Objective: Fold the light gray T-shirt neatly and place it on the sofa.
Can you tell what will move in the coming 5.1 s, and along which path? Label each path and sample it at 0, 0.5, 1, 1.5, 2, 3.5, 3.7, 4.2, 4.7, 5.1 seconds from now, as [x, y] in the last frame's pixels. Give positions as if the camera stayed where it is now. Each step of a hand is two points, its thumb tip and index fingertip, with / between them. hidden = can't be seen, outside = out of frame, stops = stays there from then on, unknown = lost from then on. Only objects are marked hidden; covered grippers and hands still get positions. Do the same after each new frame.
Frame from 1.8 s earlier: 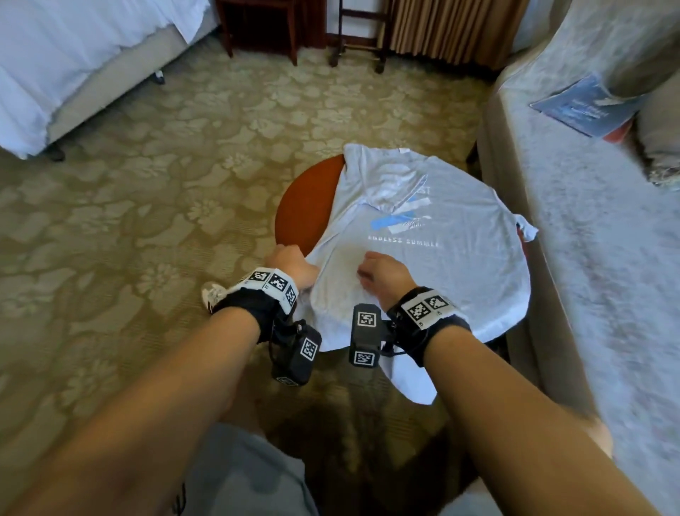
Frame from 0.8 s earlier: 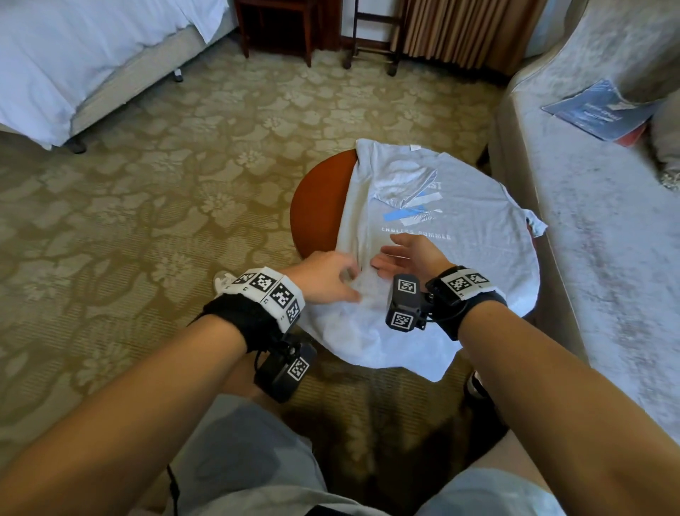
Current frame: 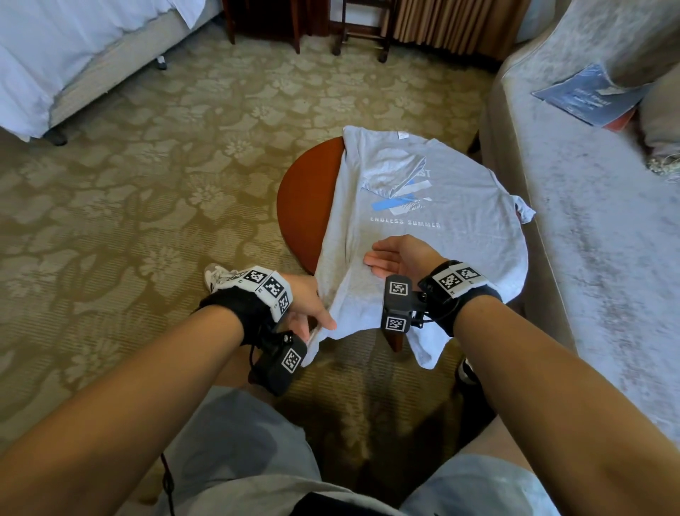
light gray T-shirt: [412, 232] [413, 234] [413, 246] [423, 266] [421, 250] [411, 228] [408, 228] [410, 227] [406, 234] [409, 234]
left hand: [331, 330]/[313, 324] [332, 335]/[314, 338] [324, 345]/[315, 346] [344, 318]/[335, 277] [359, 313]/[355, 310] [338, 248]/[335, 249] [333, 256]/[329, 257] [349, 200]/[347, 179] [364, 195]/[354, 173] [362, 196]/[353, 176]

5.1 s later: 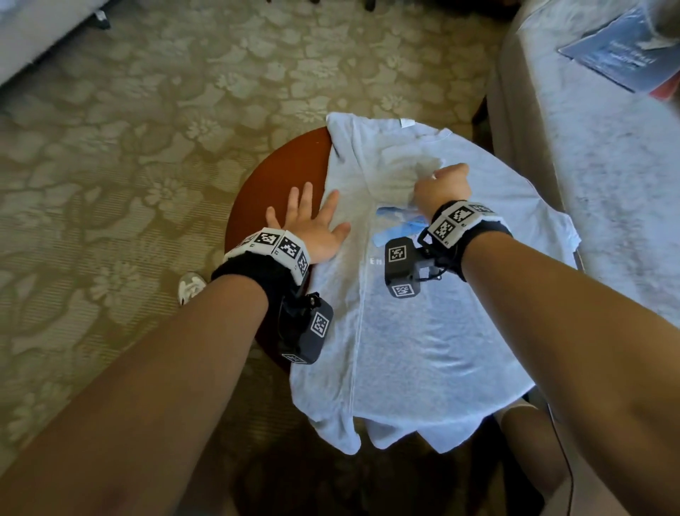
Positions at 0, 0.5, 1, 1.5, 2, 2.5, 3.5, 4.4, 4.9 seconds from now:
light gray T-shirt: [414, 271] [409, 272] [399, 279] [395, 279] [418, 287] [393, 285] [387, 284] [385, 285] [390, 281]
left hand: [349, 224]/[336, 193] [392, 205]/[378, 173] [381, 227]/[367, 196] [388, 213]/[377, 189] [427, 167]/[429, 172] [431, 103]/[428, 167] [452, 150]/[409, 168] [398, 159]/[389, 149] [391, 167]/[393, 161]
right hand: [430, 184]/[442, 173] [478, 184]/[489, 173] [436, 231]/[498, 205] [517, 213]/[558, 249] [550, 225]/[540, 234] [407, 198]/[407, 166] [455, 169]/[470, 158] [475, 147]/[485, 130] [494, 114]/[490, 118]

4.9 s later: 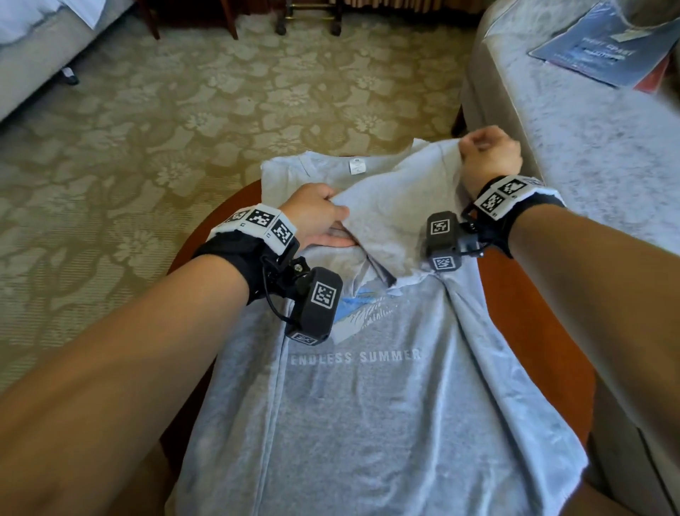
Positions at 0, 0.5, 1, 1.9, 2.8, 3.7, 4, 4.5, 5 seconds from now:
light gray T-shirt: [367, 346] [362, 349] [376, 392] [364, 423] [357, 425] [352, 378] [356, 359] [356, 317] [355, 328]
left hand: [349, 215]/[351, 207] [348, 213]/[345, 207] [377, 373]/[386, 386] [511, 438]/[516, 452] [447, 501]/[446, 448] [279, 287]/[261, 291] [273, 211]/[252, 210] [278, 158]/[264, 149] [227, 132]/[209, 101]
right hand: [463, 139]/[460, 143] [463, 191]/[479, 187] [627, 461]/[623, 429] outside outside [488, 330]/[481, 325] [469, 234]/[481, 229] [431, 146]/[438, 143] [517, 132]/[513, 131]

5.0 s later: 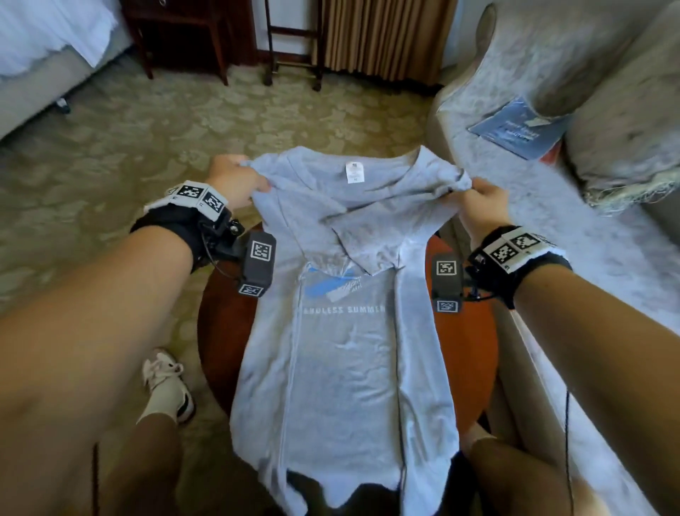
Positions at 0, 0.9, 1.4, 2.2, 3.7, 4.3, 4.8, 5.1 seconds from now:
light gray T-shirt: [348, 319] [346, 372] [346, 379] [339, 333] [349, 346] [362, 379] [347, 356] [348, 353]
left hand: [268, 189]/[262, 171] [269, 344]/[253, 342] [278, 358]/[244, 346] [287, 287]/[249, 294] [267, 375]/[258, 368] [250, 321]/[246, 328] [260, 311]/[250, 323] [261, 300]/[267, 305]
right hand: [445, 200]/[444, 198] [417, 362]/[439, 366] [425, 376]/[447, 382] [400, 298]/[431, 312] [443, 365]/[451, 370] [481, 331]/[473, 325] [436, 319]/[434, 310] [435, 314]/[427, 299]

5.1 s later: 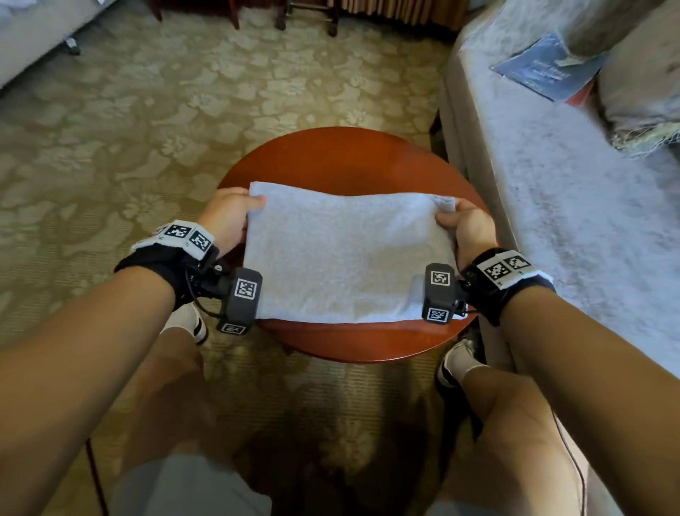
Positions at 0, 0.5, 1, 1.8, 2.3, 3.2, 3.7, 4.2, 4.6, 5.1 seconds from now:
light gray T-shirt: [348, 257] [344, 257] [338, 258] [362, 273] [361, 271] [365, 265] [365, 223] [356, 244] [361, 248] [362, 264]
left hand: [265, 201]/[271, 205] [256, 213]/[249, 207] [302, 222]/[287, 220] [323, 249]/[298, 244] [325, 244]/[317, 238] [312, 265]/[315, 242] [309, 175]/[307, 173] [322, 215]/[297, 213] [318, 228]/[301, 248] [317, 272]/[299, 277]
right hand: [436, 225]/[430, 209] [430, 212]/[439, 198] [369, 225]/[346, 210] [397, 237]/[425, 249] [389, 265]/[398, 257] [410, 265]/[408, 225] [425, 207]/[432, 194] [398, 212]/[424, 214] [404, 229]/[421, 243] [415, 269]/[423, 269]

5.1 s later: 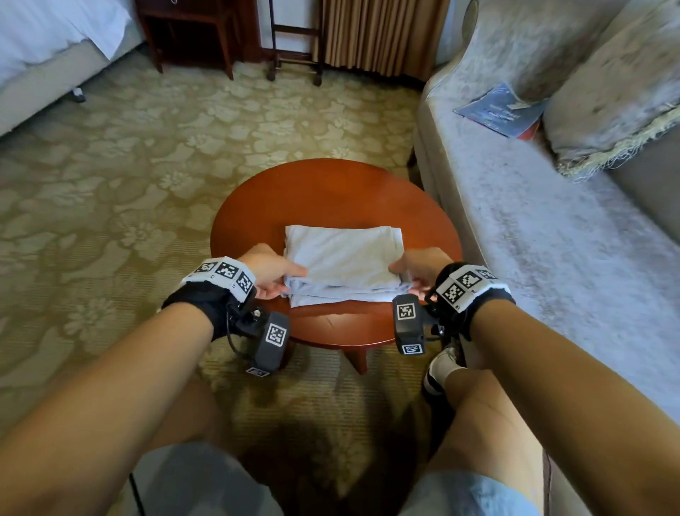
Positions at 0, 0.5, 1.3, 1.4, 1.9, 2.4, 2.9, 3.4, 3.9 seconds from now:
light gray T-shirt: [345, 264] [344, 263] [486, 255] [552, 264] outside outside outside outside outside
left hand: [308, 271]/[292, 277] [316, 260]/[296, 264] [475, 241]/[435, 234] [547, 243]/[487, 235] outside outside outside outside outside
right hand: [391, 268]/[397, 268] [382, 268]/[396, 272] [513, 284]/[504, 274] [580, 296]/[567, 287] outside outside outside outside outside

